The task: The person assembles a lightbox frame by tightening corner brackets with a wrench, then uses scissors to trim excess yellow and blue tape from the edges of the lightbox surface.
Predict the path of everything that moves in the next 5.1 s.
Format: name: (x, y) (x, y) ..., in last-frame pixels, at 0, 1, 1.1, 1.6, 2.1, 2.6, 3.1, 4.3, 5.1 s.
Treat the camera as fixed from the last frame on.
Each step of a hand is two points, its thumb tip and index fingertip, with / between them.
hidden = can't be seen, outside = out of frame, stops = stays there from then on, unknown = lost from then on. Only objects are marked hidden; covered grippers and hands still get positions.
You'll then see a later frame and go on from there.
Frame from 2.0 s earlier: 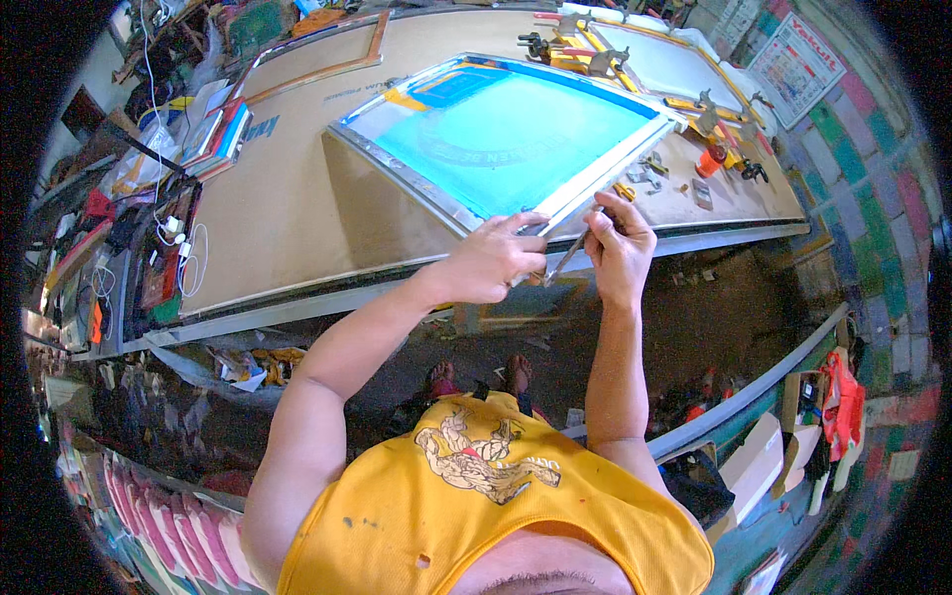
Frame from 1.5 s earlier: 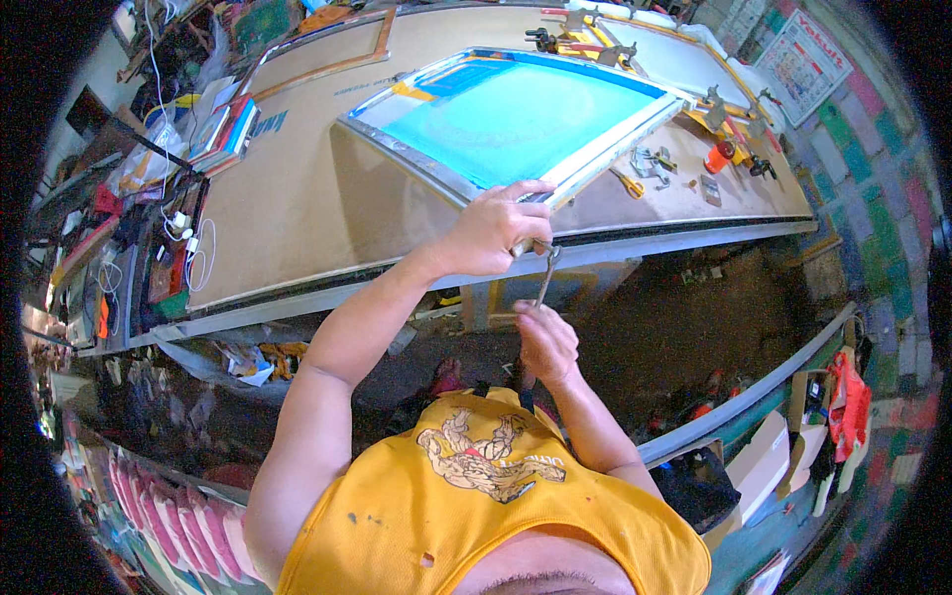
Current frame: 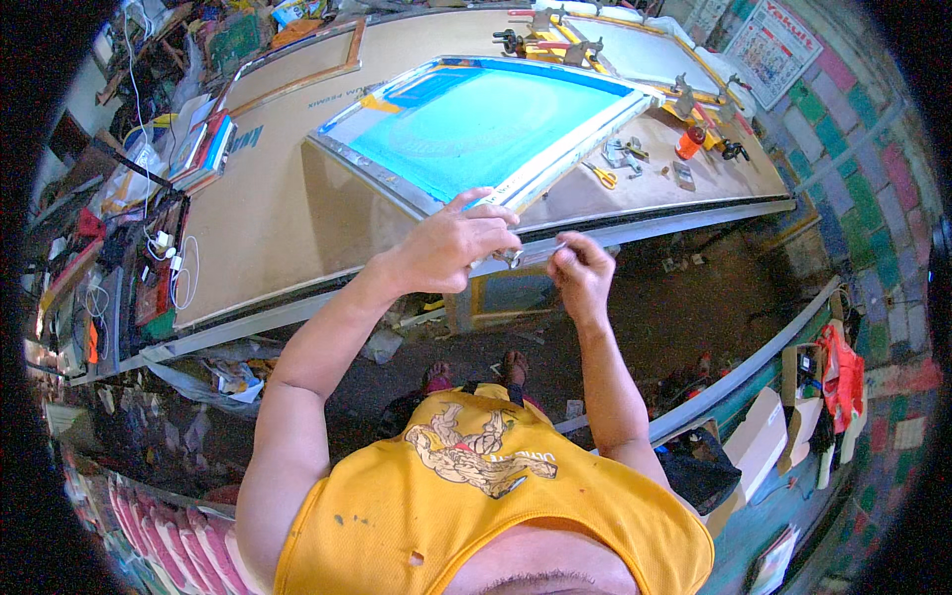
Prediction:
dark steel wrench: (535, 253) (511, 281) (527, 270) (543, 235) (535, 238) (521, 277) (548, 235) (540, 274) (543, 273)
left hand: (482, 259)/(496, 256) (515, 264)/(524, 253) (518, 268)/(518, 253) (524, 254)/(506, 250) (521, 270)/(515, 257) (515, 256)/(521, 252) (532, 262)/(508, 245) (493, 260)/(510, 252) (541, 267)/(534, 249)
right hand: (558, 246)/(557, 237) (497, 300)/(502, 286) (523, 284)/(521, 279) (563, 226)/(563, 219) (549, 194)/(549, 178) (499, 308)/(510, 300) (563, 234)/(565, 218) (546, 283)/(546, 277) (540, 212)/(540, 197)

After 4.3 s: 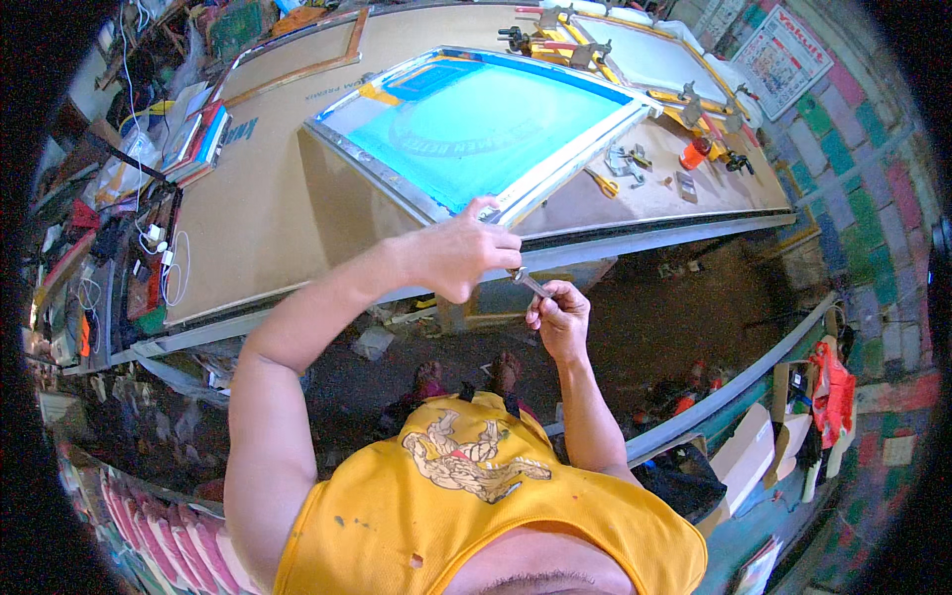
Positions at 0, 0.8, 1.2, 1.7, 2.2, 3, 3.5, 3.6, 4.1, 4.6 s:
aluminum frame with blue screen: (476, 129) (486, 136) (488, 128) (487, 133) (483, 143) (473, 147) (477, 147) (477, 146) (443, 161) (415, 174)
dark steel wrench: (537, 289) (540, 290) (542, 291) (561, 268) (523, 311) (551, 294) (520, 328) (523, 324) (471, 330) (520, 314)
left hand: (490, 276)/(508, 268) (538, 284)/(532, 265) (540, 267)/(537, 259) (536, 296)/(527, 274) (525, 298)/(524, 292) (513, 316)/(507, 304) (518, 306)/(514, 300) (514, 307)/(509, 301) (443, 338)/(437, 332) (391, 340)/(386, 333)
right hand: (543, 299)/(543, 292) (541, 231)/(542, 215) (513, 325)/(526, 314) (587, 248)/(577, 240) (478, 322)/(483, 314) (583, 269)/(575, 257) (490, 352)/(513, 353) (510, 341)/(530, 330) (488, 336)/(483, 327) (515, 319)/(517, 318)

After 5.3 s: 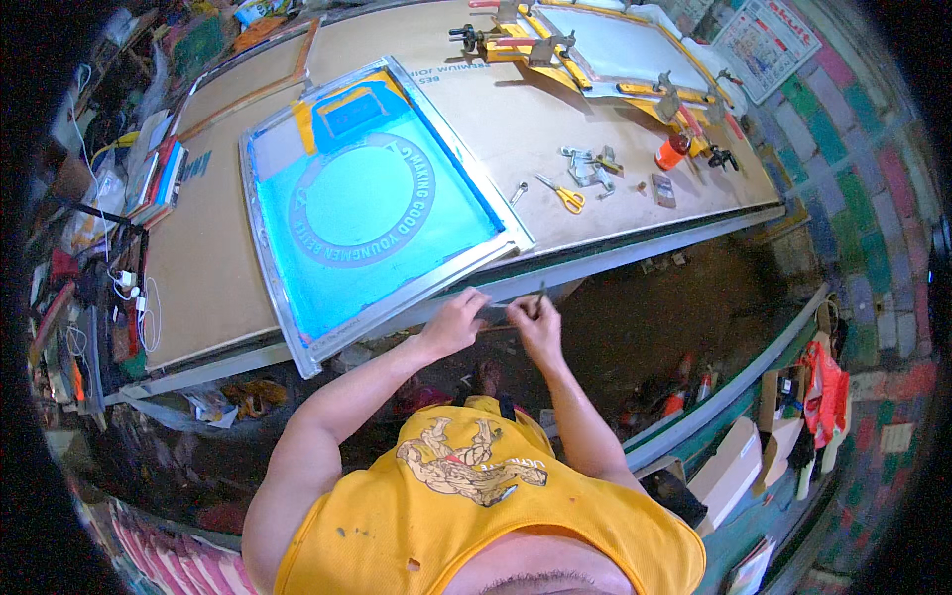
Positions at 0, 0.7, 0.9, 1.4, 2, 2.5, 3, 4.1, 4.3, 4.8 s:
aluminum frame with blue screen: (369, 201) (361, 194) (356, 197) stops
dark steel wrench: (538, 300) (545, 211) (541, 214) (536, 216) (516, 241) (456, 279) (454, 283) (446, 284) stops
left hand: (482, 322)/(487, 305) (426, 320)/(425, 317) (411, 316)/(415, 316) (406, 311)/(411, 311) (352, 322)/(351, 322) (302, 328)/(295, 325) (304, 321)/(289, 318) (305, 314)/(294, 314) stops
right hand: (513, 306)/(529, 312) (523, 220)/(531, 228) (524, 224)/(535, 233) (520, 226)/(535, 235) (499, 237)/(519, 250) (442, 290)/(456, 299) (435, 296)/(444, 300) (427, 298)/(435, 302) stops

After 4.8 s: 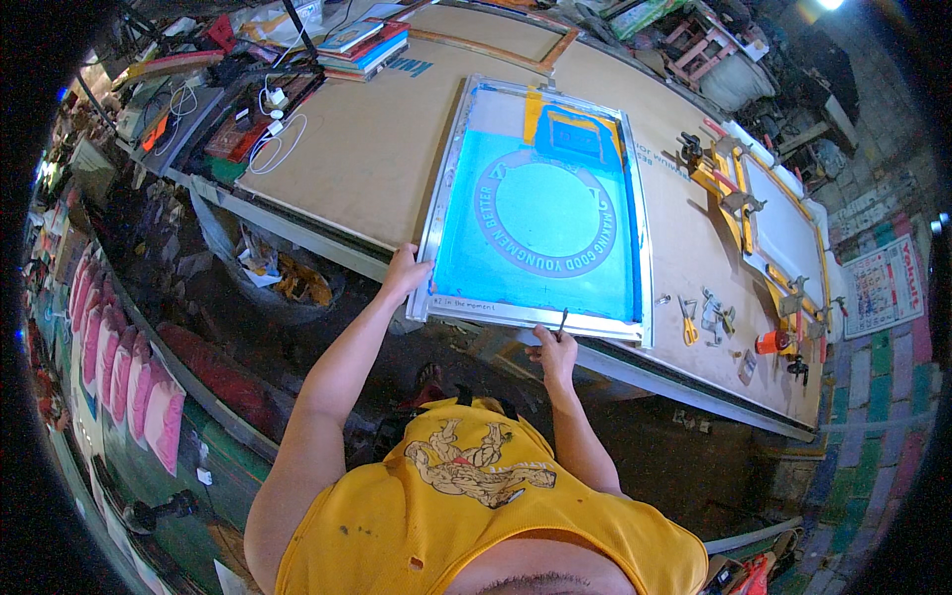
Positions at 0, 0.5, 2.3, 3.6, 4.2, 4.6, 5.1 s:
aluminum frame with blue screen: (541, 202) (542, 203) (543, 204) (474, 224) (491, 215) (494, 206) (488, 193)
dark steel wrench: (562, 326) (562, 326) (575, 338) (580, 323) (561, 344) (594, 348) (621, 318)
left hand: (425, 262)/(415, 251) (433, 262)/(419, 253) (451, 214)/(452, 220) (456, 297)/(435, 301) (508, 302)/(506, 306) (401, 249)/(409, 252) (349, 241)/(355, 240)
right hand: (539, 327)/(540, 333) (541, 327)/(541, 333) (548, 325)/(557, 337) (565, 320)/(576, 323) (542, 335)/(539, 342) (576, 329)/(574, 340) (606, 301)/(601, 313)

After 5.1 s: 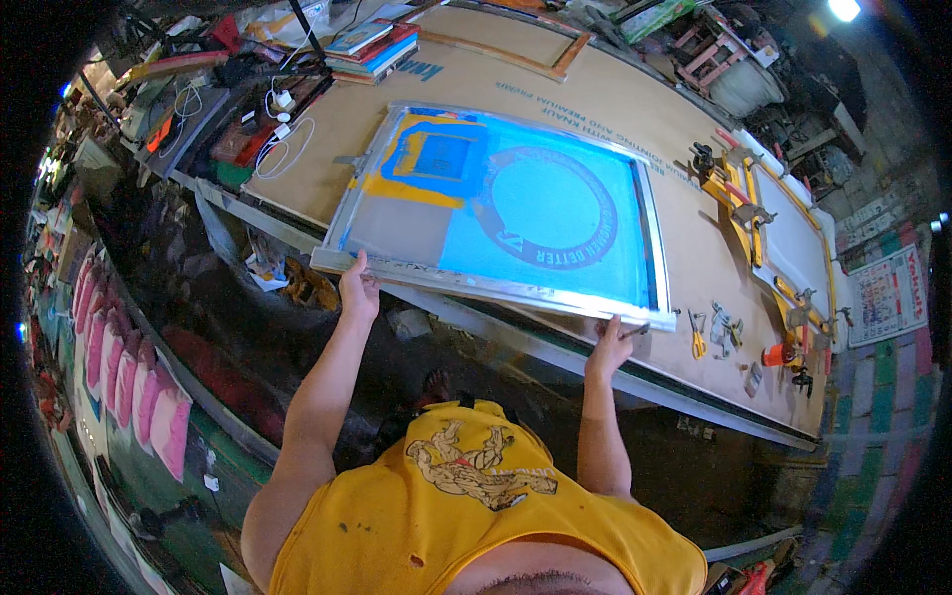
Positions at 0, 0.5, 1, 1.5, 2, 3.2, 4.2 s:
aluminum frame with blue screen: (503, 204) (491, 214) (518, 234) (506, 239) (470, 240) (503, 242) (503, 241)
dark steel wrench: (632, 332) (518, 311) (583, 325) (600, 323) (589, 304) (609, 338) (612, 311)
left hand: (360, 250)/(366, 248) (425, 351)/(428, 329) (398, 298)/(412, 292) (431, 322)/(424, 305) (438, 356)/(429, 339) (505, 371)/(499, 380) (430, 334)/(417, 332)
right hand: (619, 315)/(612, 327) (491, 305)/(503, 308) (545, 325)/(567, 329) (565, 329)/(586, 329) (560, 314)/(579, 313) (595, 342)/(605, 350) (610, 324)/(617, 311)

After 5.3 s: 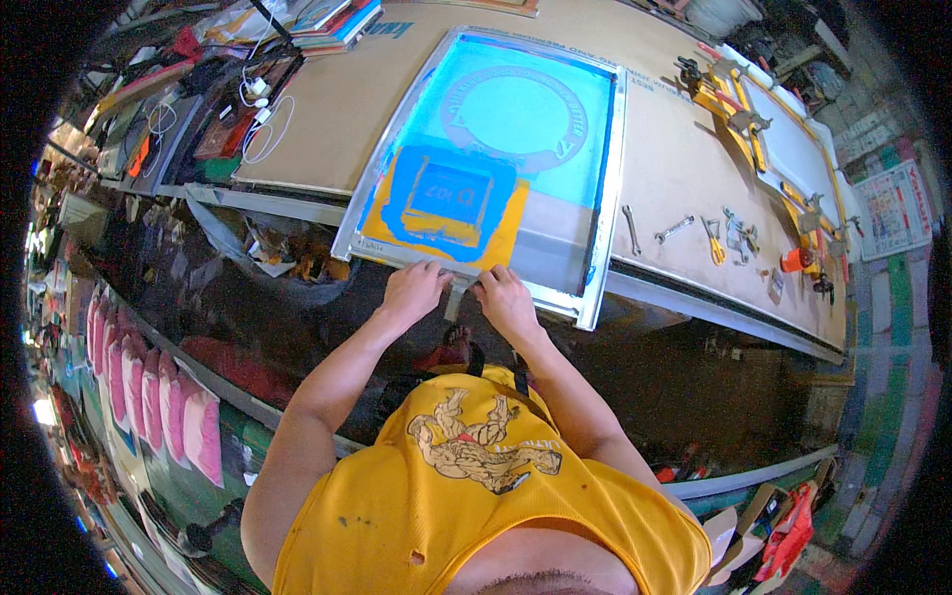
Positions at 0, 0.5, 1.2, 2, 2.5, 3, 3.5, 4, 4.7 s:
right hand: (481, 289)/(485, 281) (481, 301)/(479, 286) (467, 295)/(459, 300) (503, 291)/(514, 291) (499, 289)/(510, 290) (500, 287)/(505, 290) (500, 291)/(502, 289) (507, 305)/(497, 294) (485, 310)/(491, 313)

